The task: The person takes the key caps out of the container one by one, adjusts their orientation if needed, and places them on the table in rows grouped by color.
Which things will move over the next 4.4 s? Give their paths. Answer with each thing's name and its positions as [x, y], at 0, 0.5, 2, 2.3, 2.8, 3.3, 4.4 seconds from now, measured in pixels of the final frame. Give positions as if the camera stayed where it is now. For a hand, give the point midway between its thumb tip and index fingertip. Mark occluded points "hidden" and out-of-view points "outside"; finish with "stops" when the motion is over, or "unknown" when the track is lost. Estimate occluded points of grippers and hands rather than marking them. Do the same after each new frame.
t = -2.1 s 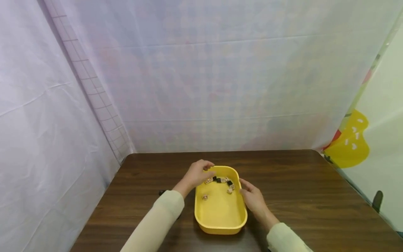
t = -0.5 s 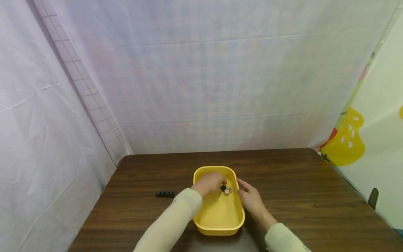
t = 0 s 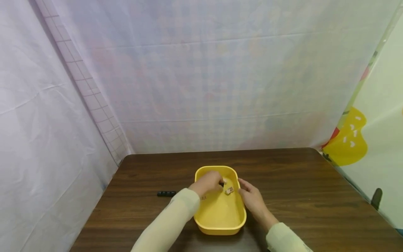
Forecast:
black key cap: [222, 184] [219, 180] [153, 182] [151, 189] [154, 192] [155, 193] hidden
left hand: [227, 186] [226, 181] [163, 181] [160, 188] [162, 191] [162, 191] [208, 171]

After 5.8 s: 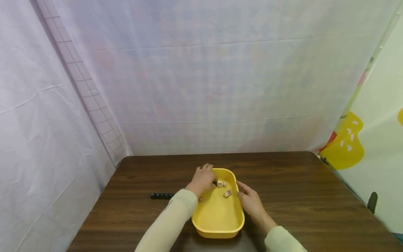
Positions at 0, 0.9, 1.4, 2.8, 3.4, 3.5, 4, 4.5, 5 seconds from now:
black key cap: [213, 182] [205, 175] [179, 178] [147, 195] stops
left hand: [222, 182] [213, 175] [187, 177] [156, 193] [157, 190] [157, 188] [176, 172] [204, 171] [218, 177]

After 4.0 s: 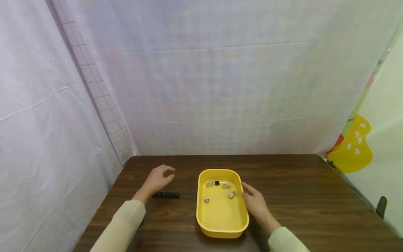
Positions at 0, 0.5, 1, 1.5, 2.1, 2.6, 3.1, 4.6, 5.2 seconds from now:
black key cap: [217, 183] [217, 183] [217, 183] [217, 183] [217, 181] [217, 179] [216, 178] [213, 173] [214, 172]
left hand: [181, 172] [209, 171] [223, 178] [223, 183] unknown

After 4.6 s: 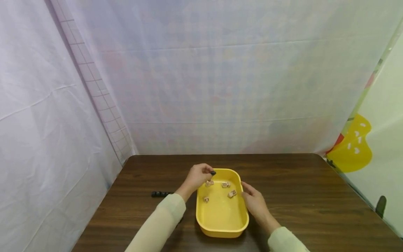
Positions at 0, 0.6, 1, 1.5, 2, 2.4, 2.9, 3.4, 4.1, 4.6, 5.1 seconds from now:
black key cap: [213, 173] [213, 171] [207, 173] [174, 173] [149, 186] [146, 193] [148, 193] stops
left hand: [219, 173] [220, 171] [214, 173] [182, 173] [157, 186] [155, 192] [157, 193] [157, 193] [157, 191] [187, 176] [212, 191]

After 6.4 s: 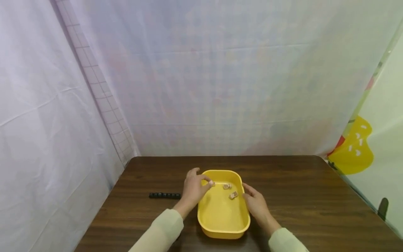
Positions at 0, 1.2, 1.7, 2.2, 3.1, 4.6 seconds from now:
beige key cap: [212, 183] [175, 207] [175, 208] [175, 208] hidden [175, 208]
left hand: [217, 181] [183, 207] [183, 208] [184, 203] [233, 185] [240, 199]

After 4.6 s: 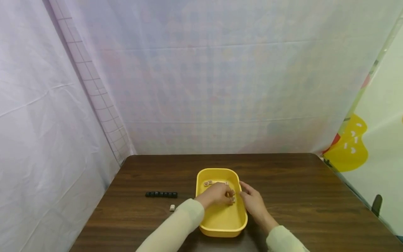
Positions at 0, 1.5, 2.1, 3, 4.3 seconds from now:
beige key cap: [230, 195] [212, 183] [172, 191] [167, 207] hidden
left hand: [238, 197] [218, 179] [181, 190] [174, 207] [208, 181]

